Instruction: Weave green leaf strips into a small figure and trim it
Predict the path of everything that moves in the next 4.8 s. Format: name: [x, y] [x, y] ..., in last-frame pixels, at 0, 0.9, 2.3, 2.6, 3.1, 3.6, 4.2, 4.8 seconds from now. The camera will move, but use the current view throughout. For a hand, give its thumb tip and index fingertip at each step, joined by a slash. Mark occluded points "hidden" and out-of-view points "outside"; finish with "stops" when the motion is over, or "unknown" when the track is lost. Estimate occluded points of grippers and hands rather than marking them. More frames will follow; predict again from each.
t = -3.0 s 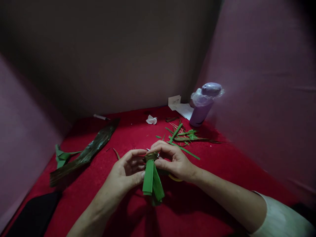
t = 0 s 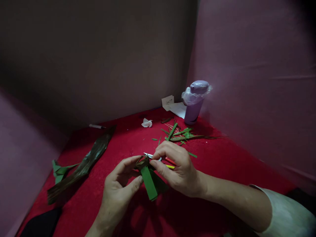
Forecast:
woven green leaf figure: [148, 175] [147, 172] [151, 190] [152, 194] [150, 193] [145, 189] [148, 191] [150, 201]
left hand: [144, 176]/[140, 159] [140, 177]/[138, 161] [147, 183]/[149, 173] [147, 183]/[151, 175] [147, 182]/[147, 173] [141, 180]/[144, 178] [142, 185]/[146, 183] [141, 183]/[142, 179]
right hand: [154, 161]/[154, 164] [158, 166]/[157, 169] [153, 169]/[149, 170] [152, 170]/[154, 176] [150, 171]/[151, 174] [149, 169]/[151, 175] [150, 168]/[153, 174] [150, 170]/[152, 177]

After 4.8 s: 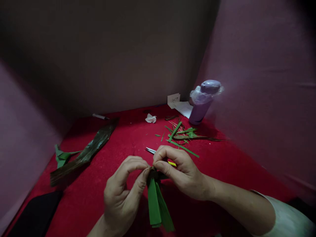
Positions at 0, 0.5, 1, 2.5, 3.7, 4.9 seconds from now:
woven green leaf figure: [155, 193] [158, 196] [161, 195] [133, 164] [128, 169] [122, 157]
left hand: [145, 175]/[148, 171] [145, 172]/[148, 167] [150, 172]/[149, 163] [126, 149]/[123, 147] [121, 152]/[121, 148] [113, 144]/[112, 144]
right hand: [156, 163]/[158, 170] [155, 164]/[154, 171] [154, 167]/[156, 169] [149, 192]/[150, 203] [142, 196]/[148, 213] [146, 206]/[152, 220]

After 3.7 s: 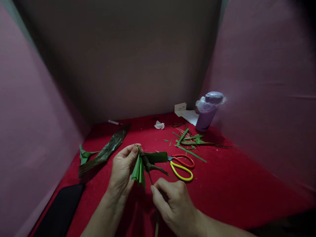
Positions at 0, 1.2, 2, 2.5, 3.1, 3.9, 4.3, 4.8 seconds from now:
woven green leaf figure: [145, 163] [138, 154] [133, 151] [141, 157] [148, 160] [145, 158] [145, 161] [137, 163]
scissors with red and yellow handles: [177, 163] [177, 163] [177, 163] [177, 163] [177, 163] [177, 163] [177, 160] [185, 165]
left hand: [141, 147]/[139, 146] [131, 143]/[130, 143] [125, 144]/[124, 142] [136, 146]/[135, 144] [137, 144]/[145, 141] [145, 147]/[143, 142] [141, 149]/[146, 143] [136, 149]/[145, 144]
right hand: [155, 188]/[161, 202] [159, 197]/[164, 210] [195, 220]/[200, 234] [176, 163]/[173, 158] [159, 158]/[158, 158] [182, 159]/[180, 159] [187, 166]/[178, 157] [179, 172]/[177, 153]

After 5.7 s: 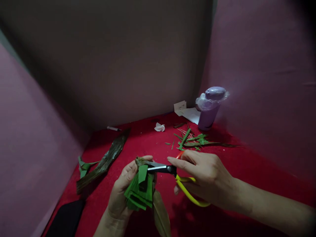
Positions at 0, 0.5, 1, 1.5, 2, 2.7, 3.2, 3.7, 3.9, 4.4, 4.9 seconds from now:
woven green leaf figure: [141, 186] [144, 204] [141, 206] [144, 209] [144, 211] [146, 210] [146, 189] [149, 176] [149, 176] [151, 176] [155, 164]
scissors with red and yellow handles: [178, 174] [177, 179] [177, 181] [177, 184] [176, 187] [179, 187] [186, 169] [184, 159] [180, 166] [191, 156] [182, 169]
left hand: [139, 165]/[148, 158] [143, 176]/[156, 167] [143, 177]/[159, 171] [144, 181]/[161, 175] [145, 185]/[162, 178] [146, 184]/[161, 177] [142, 168]/[152, 163] [145, 162]/[151, 157] [146, 163]/[151, 158] [149, 162]/[151, 159] [147, 159]/[147, 158]
right hand: [177, 176]/[170, 162] [179, 181]/[173, 167] [181, 178]/[172, 168] [183, 181]/[173, 171] [183, 180]/[174, 175] [183, 180]/[176, 176] [184, 171]/[182, 160] [180, 173]/[175, 151] [179, 176]/[174, 159] [190, 168]/[186, 149] unknown

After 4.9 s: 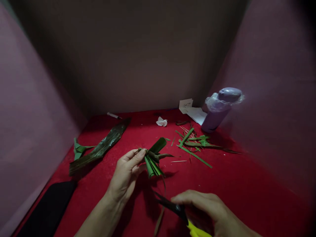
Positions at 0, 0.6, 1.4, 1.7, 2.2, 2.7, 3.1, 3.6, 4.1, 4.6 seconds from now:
woven green leaf figure: [154, 158] [149, 144] [154, 144] [155, 145] stops
scissors with red and yellow handles: [184, 168] [170, 180] [171, 173] [171, 173] [169, 174] [169, 174] [169, 175] stops
left hand: [147, 152]/[147, 151] [139, 151]/[143, 149] [143, 151]/[148, 149] stops

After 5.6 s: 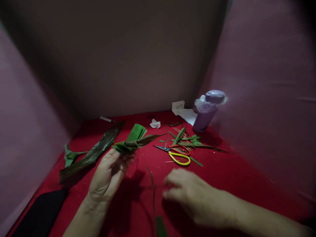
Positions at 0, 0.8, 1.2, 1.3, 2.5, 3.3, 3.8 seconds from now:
woven green leaf figure: [132, 142] [141, 159] [144, 164] [144, 166] [152, 164] [152, 165] [139, 156]
short green leaf offcut: [160, 226] [197, 194] [203, 178] [189, 141] stops
left hand: [125, 148]/[124, 147] [132, 154]/[135, 150] [137, 156]/[141, 152] [138, 157]/[143, 153] [147, 165]/[144, 160] [149, 169]/[149, 162] [145, 167]/[144, 158]
right hand: [177, 192]/[167, 192] [201, 195]/[201, 194] [199, 175]/[200, 182] [193, 150]/[191, 152] [163, 159]/[165, 161] [163, 156]/[165, 166] [171, 153]/[162, 162]

